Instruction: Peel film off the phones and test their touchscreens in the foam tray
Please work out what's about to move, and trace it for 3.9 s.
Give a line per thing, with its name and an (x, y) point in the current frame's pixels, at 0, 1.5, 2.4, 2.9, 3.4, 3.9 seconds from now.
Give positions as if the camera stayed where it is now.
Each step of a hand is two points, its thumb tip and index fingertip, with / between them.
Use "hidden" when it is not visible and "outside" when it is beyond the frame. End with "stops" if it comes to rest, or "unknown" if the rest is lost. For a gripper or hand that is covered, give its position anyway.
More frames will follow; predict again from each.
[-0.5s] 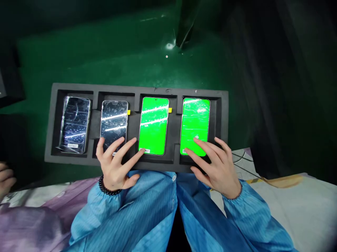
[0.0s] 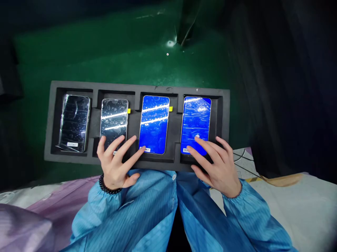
smartphone with wrinkled screen film: (196, 126) (196, 126) (196, 126) (196, 126) (200, 130) (204, 132)
wrinkled clear film with barcode label: (196, 126) (196, 126) (196, 126) (196, 126) (200, 130) (204, 132)
left hand: (140, 177)/(145, 147) (129, 178)/(138, 153) (135, 169)/(131, 132) (176, 143)/(177, 117) (198, 143)/(188, 117) (203, 142)/(202, 126)
right hand: (193, 161)/(187, 148) (199, 159)/(189, 150) (217, 119)/(215, 108) (217, 110)/(212, 114) (218, 105)/(212, 97) (219, 97)/(212, 108)

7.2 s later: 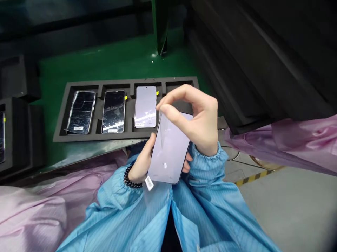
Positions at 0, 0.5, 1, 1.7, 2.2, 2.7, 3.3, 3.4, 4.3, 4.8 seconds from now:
smartphone with wrinkled screen film: (170, 147) (165, 146) (163, 136) (185, 97) stops
smartphone with yellow-tabbed film: (145, 107) (145, 107) (145, 107) (147, 105) (130, 103) (139, 107) (168, 135) (168, 138) (170, 143) (174, 144)
wrinkled clear film with barcode label: (158, 153) (137, 149) (163, 136) (185, 97) stops
clear film with yellow tab: (145, 107) (145, 107) (145, 107) (147, 105) (129, 103) (139, 107) (169, 133) (169, 139) (169, 149) (168, 148)
left hand: (155, 129)/(189, 153) (151, 129)/(186, 145) (152, 123)/(177, 125) (167, 104)/(161, 82) (132, 99)/(127, 85) (123, 85)/(159, 97) (147, 121)/(182, 136) (147, 124)/(179, 134) (147, 131)/(183, 142) unknown
right hand: (160, 105)/(162, 109) (156, 96)/(157, 105) (197, 91)/(190, 80) (211, 107)/(203, 104) (202, 106)/(197, 103) (192, 108)/(187, 105) (181, 122)/(188, 135) (176, 140)/(183, 148) (196, 172)/(191, 168) (196, 170)/(192, 168)

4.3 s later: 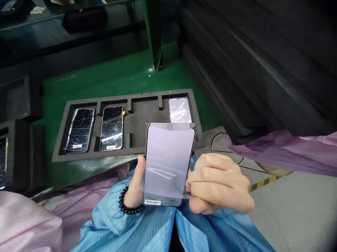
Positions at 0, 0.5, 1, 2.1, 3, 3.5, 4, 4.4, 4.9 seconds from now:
smartphone with yellow-tabbed film: (168, 165) (172, 165) (176, 165) (175, 170) (174, 160) (161, 151) (149, 143) (148, 119) (149, 119)
clear film with yellow tab: (164, 178) (163, 176) (163, 167) (132, 150) (169, 166) (160, 179) (149, 143) (148, 119) (149, 119)
right hand: (191, 211)/(189, 196) (192, 208)/(190, 194) (175, 125)/(172, 139) (160, 136)/(156, 130) (183, 129)/(186, 142) (163, 216)/(174, 236) (210, 168)/(201, 180) (194, 139)/(186, 137) (180, 134)/(185, 111)

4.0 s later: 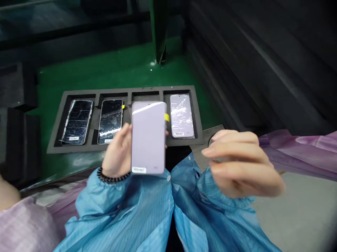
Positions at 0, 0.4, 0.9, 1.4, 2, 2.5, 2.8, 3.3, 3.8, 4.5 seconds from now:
smartphone with yellow-tabbed film: (149, 138) (149, 113) (148, 108) stops
clear film with yellow tab: (149, 138) (149, 113) (148, 108) stops
left hand: (133, 120)/(157, 122) (134, 101)/(142, 100) (144, 130)/(132, 107) (147, 130)/(131, 103) (144, 126)/(129, 100) (145, 128)/(129, 101) (141, 124)/(125, 100) (145, 127)/(129, 101) (142, 127)/(130, 103) (136, 122)/(128, 101)
right hand: (213, 163)/(204, 174) (194, 135)/(187, 133) (180, 130)/(187, 107) (178, 129)/(188, 104) (178, 128)/(192, 100) (178, 127)/(190, 100) (181, 123)/(192, 99) (177, 128)/(189, 101) (177, 130)/(187, 103) (182, 121)/(191, 100)

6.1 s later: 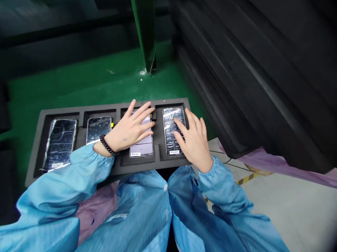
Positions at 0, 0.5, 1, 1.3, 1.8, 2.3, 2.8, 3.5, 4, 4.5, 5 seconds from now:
left hand: (152, 131)/(154, 125) (148, 128)/(149, 126) (142, 126)/(148, 120) (143, 126)/(148, 120) (140, 125)/(147, 119) (131, 114)/(136, 107) (139, 121)/(144, 115) (137, 120)/(145, 116) (138, 120)/(146, 116) (135, 119)/(144, 115) (145, 124)/(148, 118)
right hand: (175, 132)/(174, 120) (182, 145)/(186, 133) (185, 153)/(185, 142) (186, 151)/(183, 140) (182, 153)/(176, 141) (183, 142)/(183, 133) (175, 137)/(177, 124) (174, 136)/(176, 118) (167, 132)/(168, 116) (168, 132)/(168, 115) (186, 123)/(176, 112)

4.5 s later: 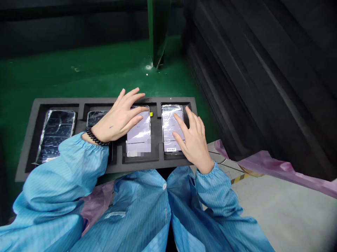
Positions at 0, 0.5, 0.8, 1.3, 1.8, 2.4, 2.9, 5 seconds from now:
left hand: (142, 116)/(150, 112) (150, 122)/(152, 116) (152, 124)/(151, 119) (155, 121)/(151, 119) (153, 123)/(151, 123) (152, 128)/(151, 125) (134, 144)/(139, 128) (35, 132)/(23, 123)
right hand: (173, 132)/(174, 114) (192, 123)/(182, 111) (194, 124)/(182, 115) (193, 123)/(181, 117) (193, 125)/(182, 121) (194, 127)/(183, 125) (179, 138)/(174, 124) (178, 159)/(177, 144)

